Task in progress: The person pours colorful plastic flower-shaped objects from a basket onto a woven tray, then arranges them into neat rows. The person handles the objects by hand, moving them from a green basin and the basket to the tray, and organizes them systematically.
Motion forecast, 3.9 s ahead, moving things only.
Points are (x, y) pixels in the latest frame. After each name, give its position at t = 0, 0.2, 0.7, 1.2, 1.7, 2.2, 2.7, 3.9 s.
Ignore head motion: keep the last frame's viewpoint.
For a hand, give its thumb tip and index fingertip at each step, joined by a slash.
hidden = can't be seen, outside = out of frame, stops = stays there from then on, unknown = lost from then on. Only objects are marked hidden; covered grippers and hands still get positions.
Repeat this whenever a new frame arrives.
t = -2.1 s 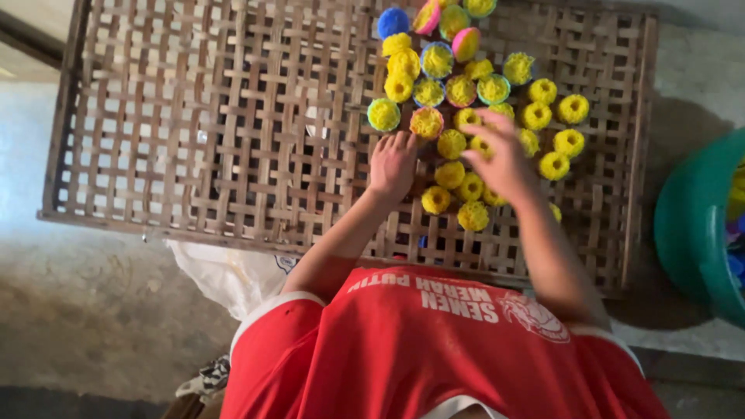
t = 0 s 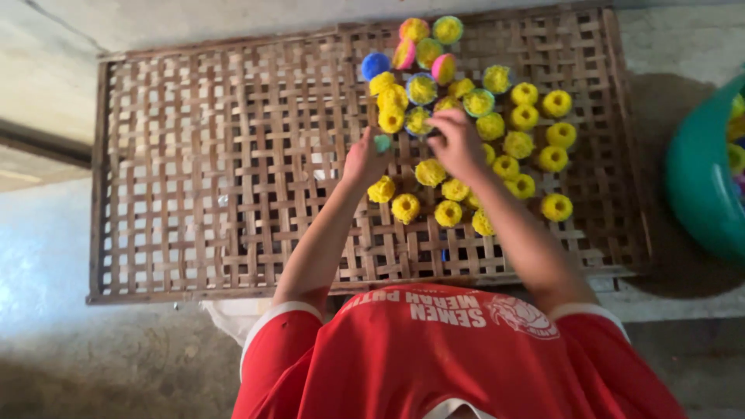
green plastic mold: (382, 143) (371, 158) (355, 162) (626, 161) hidden hidden hidden hidden
blue plastic mold: (419, 121) (427, 115) (441, 129) (663, 164) hidden hidden hidden hidden
pink plastic mold: (448, 107) (448, 107) (448, 107) (448, 107) (425, 124) (399, 142) (426, 130) (660, 164)
green plastic mold: (478, 102) (478, 102) (478, 102) (478, 102) (478, 102) (482, 93) (493, 93) (679, 182)
left hand: (388, 153)/(377, 134) (370, 162)/(367, 144) (353, 168)/(347, 149) (492, 161)/(491, 139) (466, 109)/(468, 95) (411, 140)/(406, 120) (436, 135)/(433, 110) (566, 179)/(596, 139)
right hand: (434, 136)/(434, 121) (428, 121)/(425, 100) (445, 131)/(438, 119) (679, 168)/(672, 146) (578, 126)/(579, 103) (485, 94)/(488, 74) (508, 94)/(501, 78) outside/(701, 152)

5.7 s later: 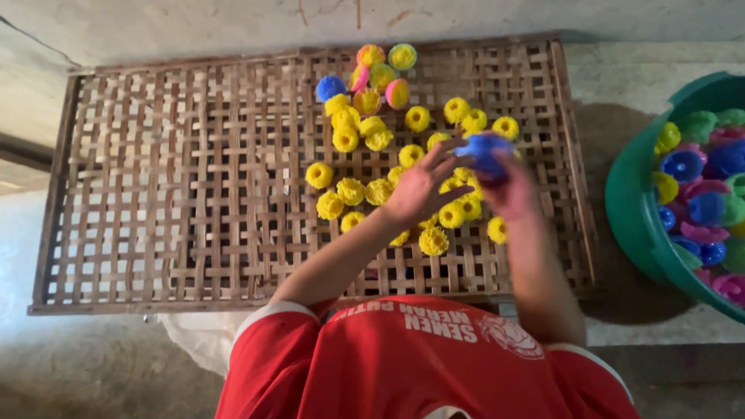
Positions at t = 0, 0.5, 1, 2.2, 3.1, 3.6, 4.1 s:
pink plastic mold: (367, 101) (367, 101) (367, 101) (367, 101) (386, 64) (452, 111) (651, 224)
yellow plastic mold: (346, 119) (346, 119) (346, 119) hidden (321, 123) (310, 147) (322, 144)
left hand: (464, 190)/(465, 160) (317, 191)/(314, 174) (318, 99)/(303, 77) (346, 124)/(360, 103) (329, 140)/(316, 124) (321, 158)/(301, 131) (339, 156)/(322, 126)
right hand: (502, 147)/(489, 132) (603, 122)/(613, 117) (392, 89)/(403, 69) (661, 125)/(670, 119) (392, 76)/(403, 62) (442, 124)/(468, 101) (641, 208)/(671, 199)

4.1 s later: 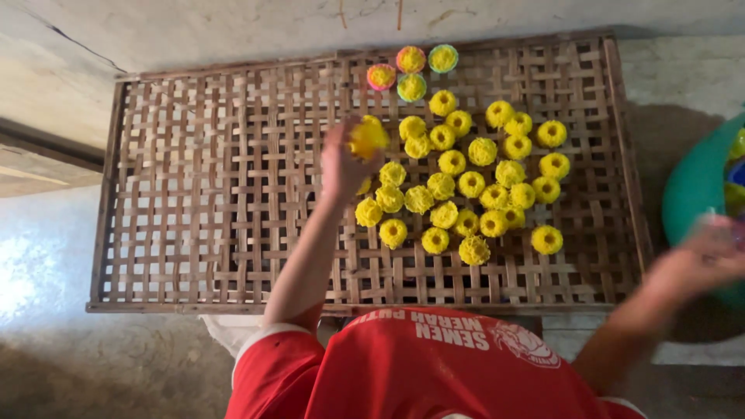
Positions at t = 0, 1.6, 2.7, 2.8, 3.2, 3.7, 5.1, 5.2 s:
pink plastic mold: (381, 77) (369, 93) hidden hidden hidden hidden hidden hidden
pink plastic mold: (410, 59) (410, 59) hidden hidden (397, 70) (432, 67) hidden hidden
green plastic mold: (442, 58) (442, 58) (442, 58) (442, 58) (465, 44) (495, 66) hidden hidden
left hand: (383, 150)/(366, 120) (368, 89)/(364, 77) (407, 74)/(419, 39) (405, 79)/(415, 42) (397, 66)/(394, 47) (435, 70)/(439, 49) (299, 256)/(281, 249) (298, 259)/(281, 251)
right hand: (718, 214)/outside (418, 96)/(416, 77) (623, 71)/(634, 50) (492, 72)/(493, 48) (466, 47)/(471, 28) (501, 72)/(483, 68) (629, 253)/(636, 239) (633, 259)/(639, 245)

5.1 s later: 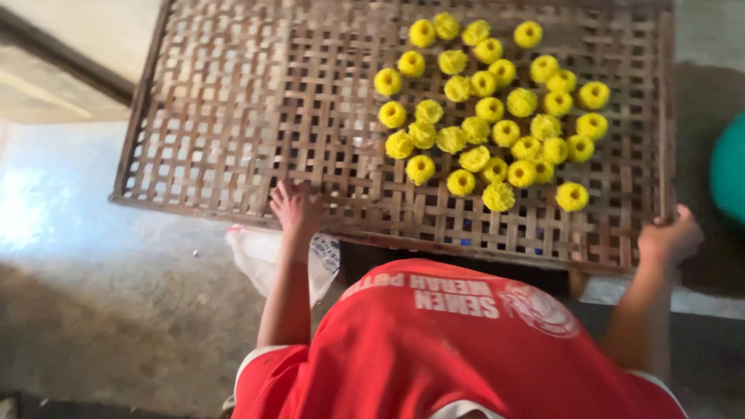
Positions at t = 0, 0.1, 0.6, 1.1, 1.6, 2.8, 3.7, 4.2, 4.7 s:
woven bamboo tray: (402, 107) (411, 127) (407, 116) (404, 114) (416, 78) stops
yellow flower-shaped cake: (594, 95) (594, 95) (594, 95) (594, 95) (642, 47) outside stops
yellow flower-shaped cake: (527, 34) (527, 34) (527, 34) (527, 34) (527, 34) outside outside stops
yellow flower-shaped cake: (591, 126) (591, 126) (591, 126) (591, 126) (591, 126) (623, 13) (647, 19) stops
yellow flower-shaped cake: (561, 83) (561, 83) (561, 83) (561, 83) (561, 83) hidden (550, 54) (581, 37) (613, 20)
yellow flower-shaped cake: (475, 33) (475, 33) (475, 33) (475, 33) (475, 33) (475, 33) (458, 26) (449, 22) outside
yellow flower-shaped cake: (558, 102) (558, 102) (558, 102) (558, 102) (558, 102) (558, 102) (558, 102) (558, 102) (542, 91)
left hand: (323, 195)/(307, 186) (322, 198)/(306, 188) (317, 196)/(307, 188) (327, 177)/(304, 167) (337, 145)/(308, 143) outside (476, 27)/(484, 12) (437, 30)/(445, 13) outside
right hand: (657, 224)/(667, 210) (661, 229)/(669, 215) (655, 237)/(664, 216) (626, 142)/(640, 128) (648, 43)/(659, 34) (626, 11)/outside (555, 49)/(562, 36) outside (553, 84)/(556, 70)

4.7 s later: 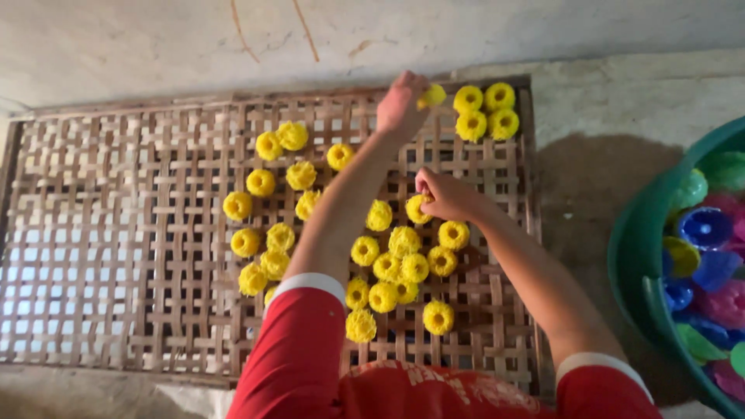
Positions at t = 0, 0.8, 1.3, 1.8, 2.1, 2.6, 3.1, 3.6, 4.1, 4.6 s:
yellow flower-shaped cake: (432, 95) (446, 96) (443, 103) (448, 102) stops
yellow flower-shaped cake: (419, 208) (440, 131) (451, 131) stops
yellow flower-shaped cake: (340, 156) (340, 156) (340, 156) (347, 154) (379, 110) (414, 101) (424, 99) stops
yellow flower-shaped cake: (361, 180) (361, 180) (361, 180) (361, 180) (354, 180) (511, 144) (510, 164) (518, 147) stops
yellow flower-shaped cake: (378, 215) (378, 215) (378, 215) (378, 215) (378, 215) (378, 215) (378, 215) (400, 222) (427, 114) (426, 122)
yellow flower-shaped cake: (454, 234) (454, 234) (454, 234) (454, 234) (454, 234) (454, 234) (454, 234) (467, 235) (470, 147) (469, 146)
left hand: (427, 113)/(427, 91) (443, 95)/(438, 87) (362, 126)/(363, 112) (347, 151)/(340, 139) (375, 110)/(365, 102) (412, 94)/(403, 91) (378, 177)/(378, 163) (400, 214)/(397, 196) (425, 125)/(424, 102) (425, 118)/(412, 107)
right hand: (425, 205)/(425, 191) (449, 124)/(453, 109) (450, 94)/(449, 85) (416, 111)/(414, 106) (353, 184)/(364, 172) (514, 137)/(532, 129) (517, 160)/(532, 158) (465, 231)/(473, 215) (471, 141)/(487, 127) (478, 138)/(482, 129)

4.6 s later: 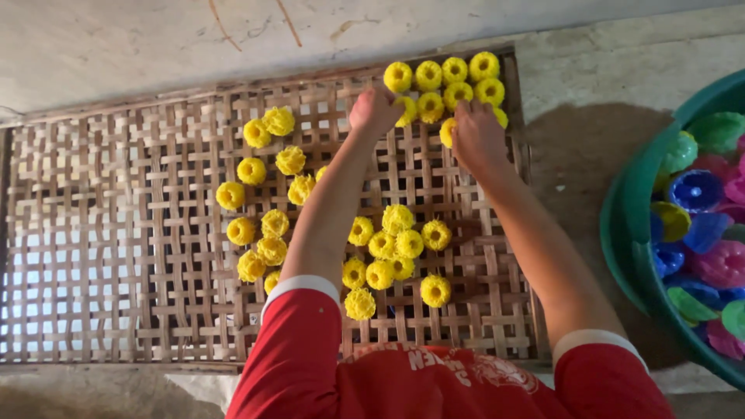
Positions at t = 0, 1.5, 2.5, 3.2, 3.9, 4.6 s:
yellow flower-shaped cake: (449, 133) hidden (465, 132) stops
yellow flower-shaped cake: (361, 230) (400, 171) (408, 140) stops
yellow flower-shaped cake: (398, 219) (423, 149) (436, 138) stops
yellow flower-shaped cake: (383, 244) (383, 244) (368, 240) (466, 146) (473, 148) (473, 148)
yellow flower-shaped cake: (435, 235) (435, 235) (413, 253) (493, 139) (497, 135) (501, 131)
yellow flower-shaped cake: (435, 290) (435, 290) (435, 290) (435, 290) (436, 303) (504, 161)
yellow flower-shaped cake: (409, 243) (409, 243) (409, 243) (409, 243) (410, 271) (474, 161)
left hand: (402, 106)/(389, 95) (400, 168)/(391, 154) (365, 237)/(369, 221) (460, 140)/(450, 138) (400, 271)/(411, 254) (470, 159)/(458, 154)
right hand: (457, 125)/(461, 115) (433, 140)/(431, 132) (415, 259)/(422, 241) (496, 131)/(506, 123) (436, 303)/(447, 284) (501, 152)/(517, 146)

